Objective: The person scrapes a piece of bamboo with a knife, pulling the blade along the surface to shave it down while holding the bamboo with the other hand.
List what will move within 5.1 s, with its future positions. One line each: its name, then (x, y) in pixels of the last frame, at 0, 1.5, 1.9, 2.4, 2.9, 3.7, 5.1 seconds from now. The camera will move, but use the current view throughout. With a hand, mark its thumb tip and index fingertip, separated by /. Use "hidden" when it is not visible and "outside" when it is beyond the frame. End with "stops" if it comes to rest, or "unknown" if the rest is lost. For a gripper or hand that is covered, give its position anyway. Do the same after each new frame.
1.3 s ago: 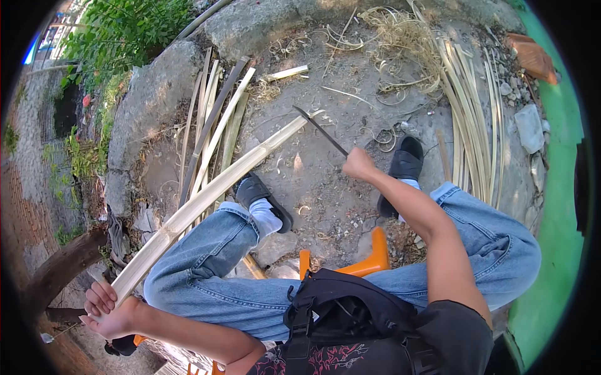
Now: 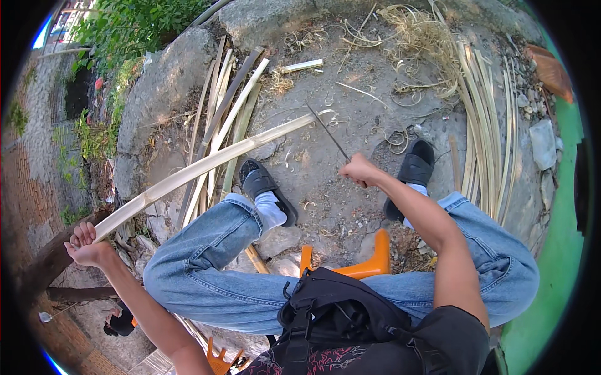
long pale bamboo slat: (195, 170) (194, 167) (192, 168) (188, 172) (189, 176) (183, 178) (186, 184)
long dark-bladed knife: (333, 140) (332, 136) (232, 171) (275, 160) (339, 143) (338, 147) (346, 151)
left hand: (64, 237)/(76, 241) (57, 245)/(73, 236) (56, 252)/(71, 236) (55, 256)/(71, 241) (55, 256)/(72, 243) (54, 257)/(69, 244) (53, 255)/(64, 257)
right hand: (346, 168)/(351, 169) (342, 170)/(344, 168) (288, 186)/(292, 183) (316, 179)/(319, 177) (349, 176)/(353, 174) (348, 179)/(350, 176) (356, 184)/(361, 185)

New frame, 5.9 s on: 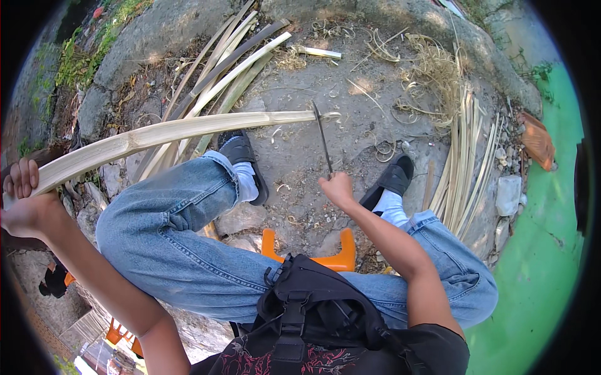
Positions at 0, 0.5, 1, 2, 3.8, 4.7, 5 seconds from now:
long pale bamboo slat: (169, 131) (172, 135) (174, 136) (174, 141) (171, 140) (178, 139) (171, 142)
long dark-bladed knife: (324, 144) (332, 150) (329, 144) (289, 143) (253, 128) (320, 140) (251, 132)
right hand: (323, 177)/(330, 183) (330, 180)/(337, 185) (323, 173)/(326, 174) (317, 182)/(320, 179) (276, 171)/(286, 176) (320, 173)/(323, 176) (290, 174)/(294, 172)

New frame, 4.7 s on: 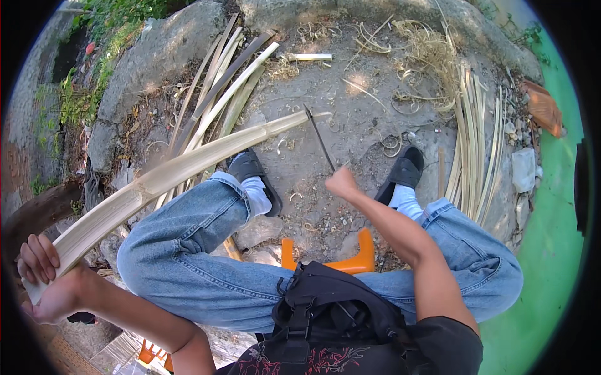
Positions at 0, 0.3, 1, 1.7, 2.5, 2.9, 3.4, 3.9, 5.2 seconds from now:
long pale bamboo slat: (178, 170) (172, 173) (162, 177) (140, 239) (140, 271) (136, 299) (151, 317) (143, 320) (141, 339)
long dark-bladed knife: (322, 145) (251, 150) (292, 143) (338, 165) (207, 227) (237, 190) (274, 182) (292, 162) (296, 158)
right hand: (327, 178)/(331, 180) (295, 184)/(299, 182) (307, 181)/(315, 181) (348, 202)/(362, 207) (267, 257)/(291, 256) (289, 246)/(311, 250) (314, 234)/(328, 244) (327, 218)/(336, 239) (338, 207)/(348, 228)

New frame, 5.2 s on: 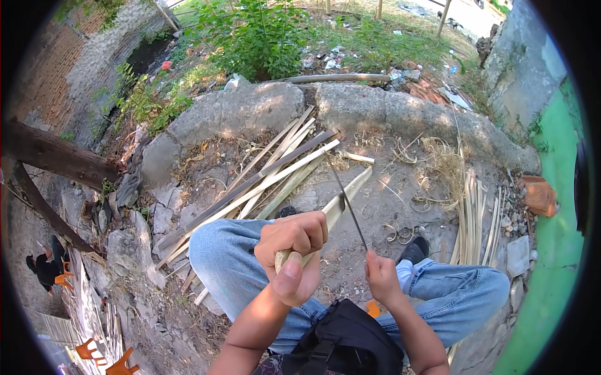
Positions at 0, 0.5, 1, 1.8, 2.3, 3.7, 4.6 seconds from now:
long pale bamboo slat: (330, 212) (321, 209) (306, 203) (342, 207) (342, 209) (320, 198) (285, 205)
long dark-bladed knife: (352, 214) (360, 209) (314, 219) (367, 194) (362, 206) (360, 210) (331, 214)
left hand: (299, 261)/(294, 255) (267, 242)/(273, 234) (215, 214)/(247, 223) (309, 256)/(302, 261) (281, 245)/(286, 253) (212, 205)/(230, 225) (166, 200)/(175, 224)
right hand: (372, 248)/(374, 269) (374, 237)/(377, 261) (349, 253)/(355, 270) (384, 230)/(388, 258) (380, 236)/(382, 262) (364, 232)/(365, 255) (350, 236)/(350, 258)

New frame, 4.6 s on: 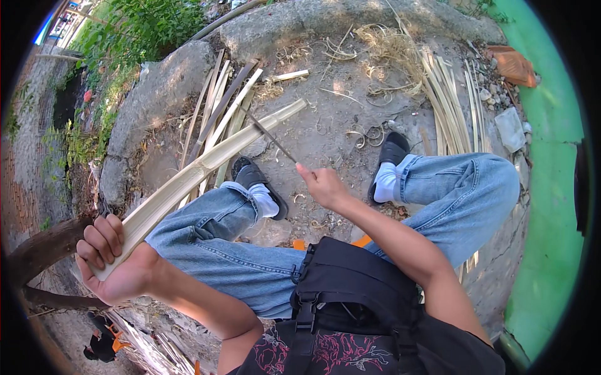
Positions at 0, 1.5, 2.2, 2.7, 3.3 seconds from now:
long pale bamboo slat: (193, 174) (182, 173) (193, 164) (174, 163) (206, 166)
long dark-bladed knife: (279, 146) (293, 130) (300, 128) (300, 124) (301, 114)
left hand: (81, 245)/(101, 259) (76, 242)/(91, 254) (78, 254)/(94, 246) (66, 230)/(88, 234) (28, 146)/(61, 167)
right hand: (309, 162)/(322, 185) (314, 143)/(325, 159) (316, 143)/(322, 160) (334, 131)/(351, 147) (319, 186)/(323, 166)

